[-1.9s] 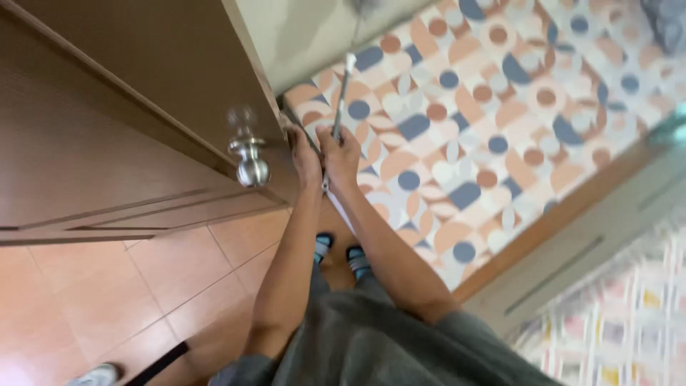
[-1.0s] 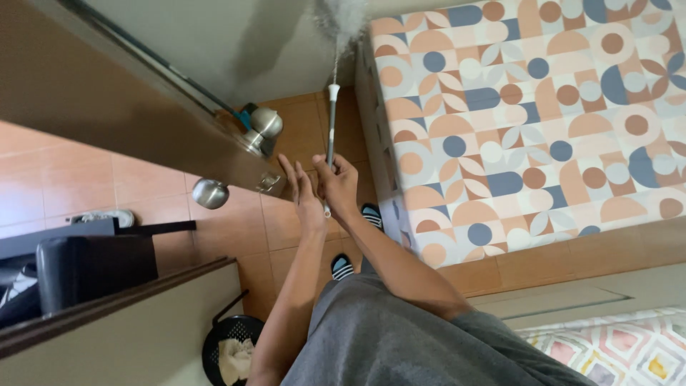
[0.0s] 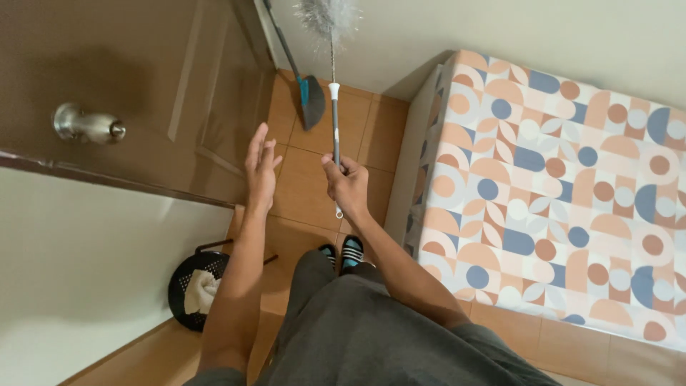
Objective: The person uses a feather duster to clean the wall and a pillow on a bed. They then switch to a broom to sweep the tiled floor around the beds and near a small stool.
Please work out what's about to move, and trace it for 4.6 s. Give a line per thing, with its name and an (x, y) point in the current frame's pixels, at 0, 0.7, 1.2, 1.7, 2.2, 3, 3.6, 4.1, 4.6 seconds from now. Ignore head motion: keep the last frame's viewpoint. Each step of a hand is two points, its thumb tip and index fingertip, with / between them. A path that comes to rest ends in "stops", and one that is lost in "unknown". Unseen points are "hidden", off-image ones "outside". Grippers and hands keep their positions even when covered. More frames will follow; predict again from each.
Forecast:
gray feather duster: (332, 64) (281, 22) (323, 3) outside outside outside outside outside outside
left hand: (267, 140)/(262, 123) (218, 75)/(232, 57) (242, 67)/(264, 64) (191, 22)/(230, 30) (187, 33)/(225, 45) outside outside outside outside
right hand: (325, 157)/(323, 164) (273, 131)/(271, 137) (282, 118)/(282, 122) (255, 72)/(252, 86) (236, 51)/(232, 58) outside outside outside outside

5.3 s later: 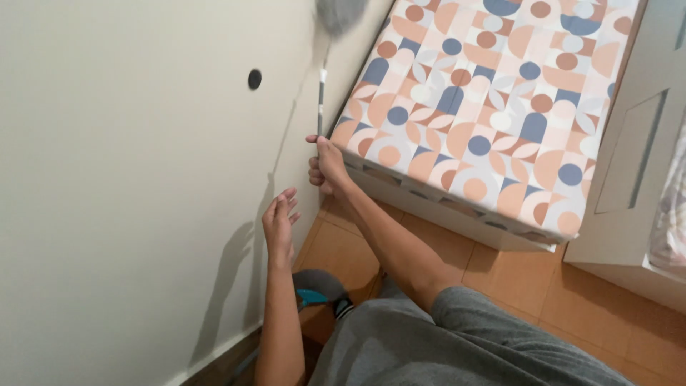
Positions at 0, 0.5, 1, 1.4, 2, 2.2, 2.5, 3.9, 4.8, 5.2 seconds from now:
gray feather duster: (326, 56) outside outside outside outside outside outside (641, 112) outside outside
left hand: (281, 194)/(292, 189) (324, 104)/(335, 102) (313, 29)/(327, 31) (314, 8)/(310, 2) outside outside outside (604, 216)/(614, 205) outside outside
right hand: (320, 139)/(308, 142) (374, 24)/(367, 19) outside outside outside outside outside (608, 226)/(615, 217) outside outside

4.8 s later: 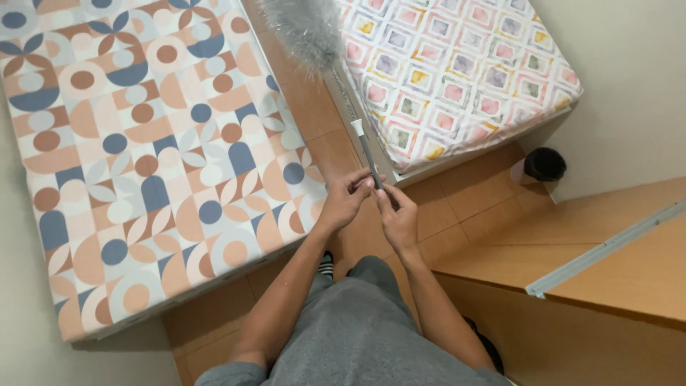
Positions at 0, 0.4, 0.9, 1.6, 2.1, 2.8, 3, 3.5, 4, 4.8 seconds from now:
gray feather duster: (343, 96) (370, 45) outside outside outside outside outside outside outside outside
left hand: (372, 183)/(379, 174) (400, 135)/(400, 125) (398, 70)/(385, 56) outside outside outside outside outside outside outside
right hand: (379, 192)/(377, 187) (409, 132)/(408, 127) (425, 71)/(418, 74) outside outside outside outside outside outside outside

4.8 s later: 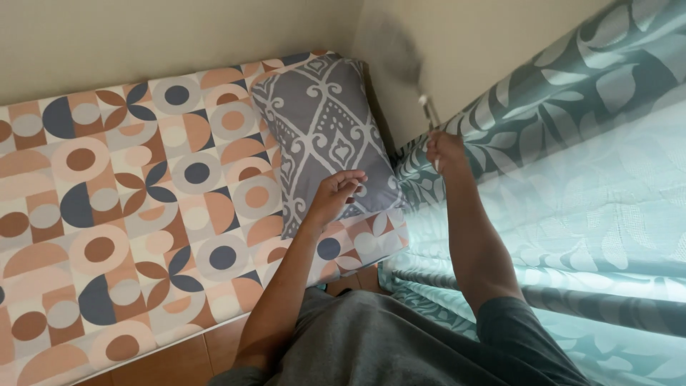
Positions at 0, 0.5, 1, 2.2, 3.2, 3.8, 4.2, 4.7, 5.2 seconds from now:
gray feather duster: (418, 90) outside outside (574, 19) (419, 140) (42, 259) outside outside outside
left hand: (355, 178)/(362, 172) (344, 175)/(351, 169) (361, 177)/(367, 171) (389, 203)/(390, 195) (336, 244)/(335, 230) outside/(57, 385) outside outside outside
right hand: (437, 127)/(431, 127) (482, 55)/(471, 58) (497, 81)/(488, 80) (551, 111)/(539, 108) (423, 188)/(418, 189) (129, 325)/(127, 321) outside outside outside

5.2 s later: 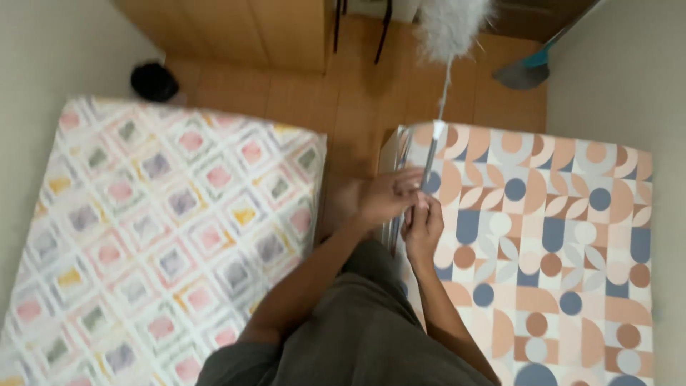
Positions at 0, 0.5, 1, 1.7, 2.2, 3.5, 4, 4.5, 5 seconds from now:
gray feather duster: (445, 94) (530, 69) (574, 68) (582, 111) (601, 134) (625, 54) (591, 113) (518, 215) (506, 232)
teal and gray broom: (568, 27) (568, 27) (568, 27) (568, 27) (568, 27) outside outside (619, 19) (515, 31)
left hand: (418, 194)/(421, 171) (493, 91)/(501, 84) outside outside/(601, 12) outside outside outside outside outside
right hand: (422, 197)/(415, 191) (507, 87)/(492, 90) outside (591, 14)/(584, 19) outside outside outside (601, 64)/(602, 76) (511, 28)/(521, 36)

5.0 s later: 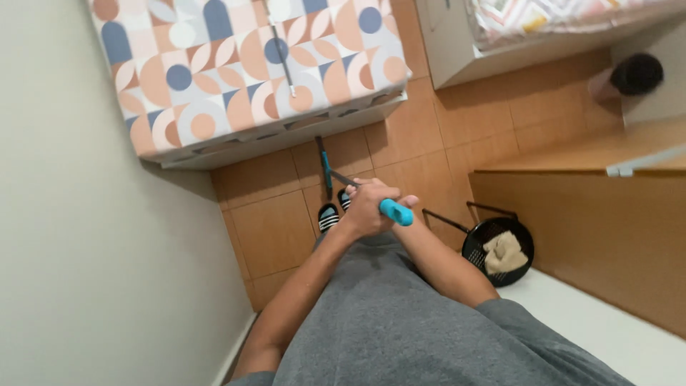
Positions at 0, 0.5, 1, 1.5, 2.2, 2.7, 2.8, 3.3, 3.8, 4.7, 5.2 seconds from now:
teal and gray broom: (359, 188) (436, 156) (456, 68) outside outside outside outside outside outside outside outside
left hand: (411, 201)/(388, 208) (531, 198)/(495, 190) (619, 100)/(598, 83) outside outside outside outside outside outside outside outside
right hand: (371, 175)/(354, 179) (465, 144)/(457, 154) (524, 52)/(524, 63) outside outside outside outside outside outside outside outside

